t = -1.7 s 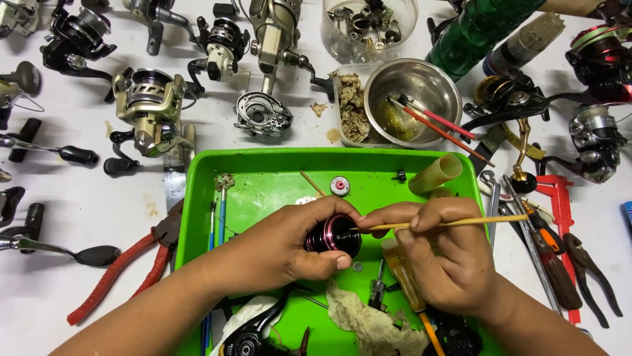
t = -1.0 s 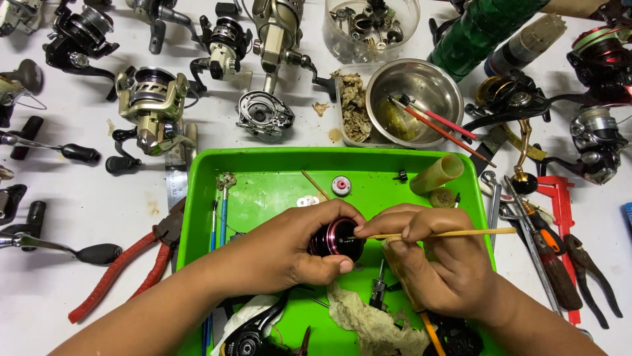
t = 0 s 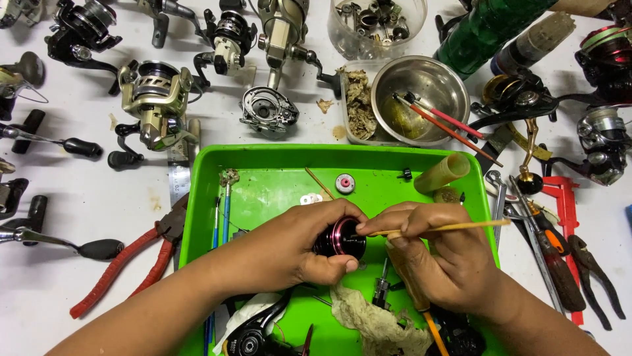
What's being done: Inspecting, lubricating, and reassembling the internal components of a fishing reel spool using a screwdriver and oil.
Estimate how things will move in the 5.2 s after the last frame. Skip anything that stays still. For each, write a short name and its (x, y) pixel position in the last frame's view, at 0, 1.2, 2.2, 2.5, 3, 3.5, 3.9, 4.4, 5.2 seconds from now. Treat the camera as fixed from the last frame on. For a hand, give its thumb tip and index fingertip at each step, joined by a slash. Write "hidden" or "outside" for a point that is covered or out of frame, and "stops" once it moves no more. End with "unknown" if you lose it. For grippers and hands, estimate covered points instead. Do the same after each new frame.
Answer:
thin yellow-handled pick: (434, 228) (441, 226) (438, 265) (439, 262) (434, 234) (436, 221) (433, 227) (439, 234) (444, 243)
right hand: (401, 239)/(413, 234) (404, 238)/(417, 229) (394, 257)/(404, 257) (393, 257)/(403, 258) (399, 244)/(409, 239) (402, 237)/(415, 228) (397, 242)/(413, 232) (403, 244)/(416, 240) (401, 248)/(420, 246)

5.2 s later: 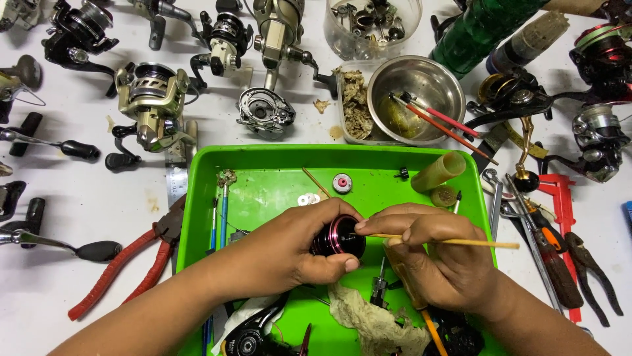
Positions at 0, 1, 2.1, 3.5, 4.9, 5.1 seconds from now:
thin yellow-handled pick: (438, 240) (433, 231) (431, 238) (436, 252) (443, 231) (431, 253)
left hand: (353, 266)/(359, 231) (354, 276)/(360, 238) (355, 272)/(356, 230) (360, 260)/(358, 229) (361, 267)/(359, 221) (358, 264)/(356, 219)
right hand: (396, 246)/(415, 244) (402, 244)/(412, 239) (391, 242)/(404, 240) (393, 248)/(405, 249) (404, 238)/(419, 230) (389, 251)/(403, 247)

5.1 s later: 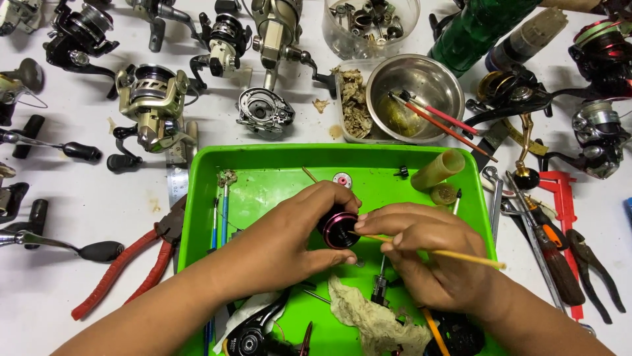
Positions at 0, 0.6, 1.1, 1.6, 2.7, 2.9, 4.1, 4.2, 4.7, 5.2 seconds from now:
thin yellow-handled pick: (430, 249) (413, 266) (451, 250) (445, 251) (420, 271) (433, 259) (445, 229) (444, 240) (444, 254) (438, 241)
left hand: (357, 261)/(355, 216) (357, 264)/(357, 218) (350, 258)/(361, 202) (361, 263)/(354, 215) (364, 268)/(354, 221) (364, 269)/(354, 223) (364, 263)/(355, 221) (363, 262)/(353, 219) (354, 253)/(351, 221) (338, 252)/(351, 224)
right hand: (388, 248)/(402, 244) (379, 255)/(382, 258) (403, 245)/(421, 248) (397, 248)/(414, 247) (384, 263)/(389, 260) (385, 255)/(401, 253) (404, 233)/(424, 230) (399, 242)/(422, 240) (394, 247)/(413, 256) (394, 244)/(415, 240)

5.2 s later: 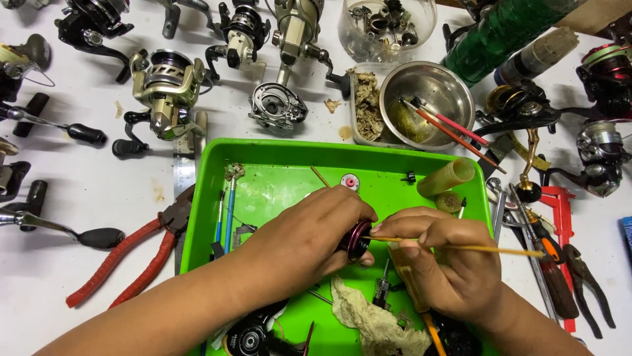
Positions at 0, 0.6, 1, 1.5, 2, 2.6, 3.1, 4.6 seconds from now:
black and magenta reel spool: (354, 239) (353, 237) (353, 234) (351, 231) (347, 225) (351, 223) (344, 207) (341, 231)
thin yellow-handled pick: (454, 246) (443, 264) (446, 276) (433, 278) (434, 267) (434, 261) (424, 184) hidden
left hand: (347, 252)/(364, 225) (375, 264)/(367, 222) (376, 261)/(367, 222) (373, 257)/(366, 222) (369, 254)/(363, 214) (367, 254)/(364, 205) (359, 237)/(362, 193) (334, 259)/(380, 180)
right hand: (409, 247)/(431, 244) (395, 253)/(411, 259) (399, 260)/(416, 265) (400, 267)/(401, 261) (399, 256)/(401, 253) (398, 251)/(403, 253) (439, 241)/(425, 192) (377, 247)/(353, 239)

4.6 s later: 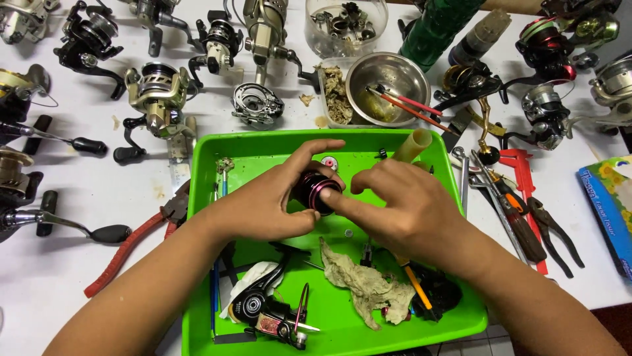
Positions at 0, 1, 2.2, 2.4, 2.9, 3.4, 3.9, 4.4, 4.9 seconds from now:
black and magenta reel spool: (316, 191) (318, 177) (332, 200) (327, 168) (370, 194) (399, 197) (312, 174) (290, 201) (328, 199)
left hand: (313, 214)/(344, 145) (328, 204)/(333, 137) (342, 236)/(350, 187) (348, 202)/(340, 151) (303, 303)/(309, 222) (265, 348)/(281, 306) (269, 344)/(285, 307) (262, 338)/(274, 313) (269, 239)/(270, 173)
right hand: (348, 201)/(324, 192) (339, 203)/(335, 156) (382, 192)/(376, 148) (350, 226)/(360, 159) (373, 215)/(383, 171) (407, 209)/(406, 190) (317, 183)/(301, 161) (289, 219)/(273, 186) (323, 226)/(312, 184)

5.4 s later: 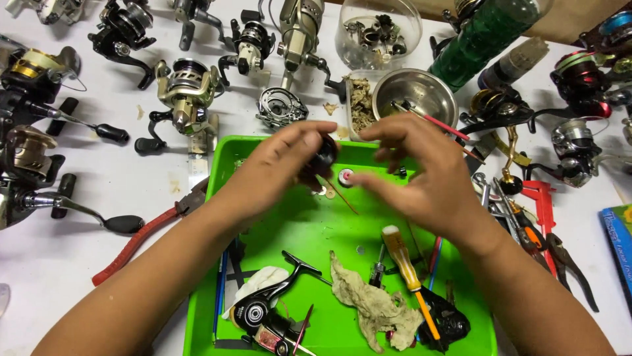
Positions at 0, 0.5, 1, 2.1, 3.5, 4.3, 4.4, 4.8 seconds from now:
black and magenta reel spool: (320, 153) (296, 148) (307, 160) (323, 186) (294, 145) (319, 184) (319, 183) (302, 149)
tan drag washer: (330, 193) (326, 188) (349, 170) (323, 181) (293, 143) hidden hidden hidden
silver drag washer: (322, 190) (322, 190) (322, 190) hidden (317, 194) (325, 178) (325, 177) (303, 149)
left hand: (315, 139)/(336, 131) (281, 121)/(311, 126) (300, 136)/(315, 140) (323, 159)/(335, 167) (281, 120)/(300, 125) (320, 154)/(331, 156) (321, 155)/(331, 158) (291, 124)/(309, 128)
right hand: (350, 183)/(364, 141) (332, 194)/(329, 188) (350, 169)/(350, 170) (340, 190)/(327, 183) (325, 194)/(326, 190) (326, 174)/(332, 173) (325, 172)/(330, 165) (346, 145)/(343, 138)

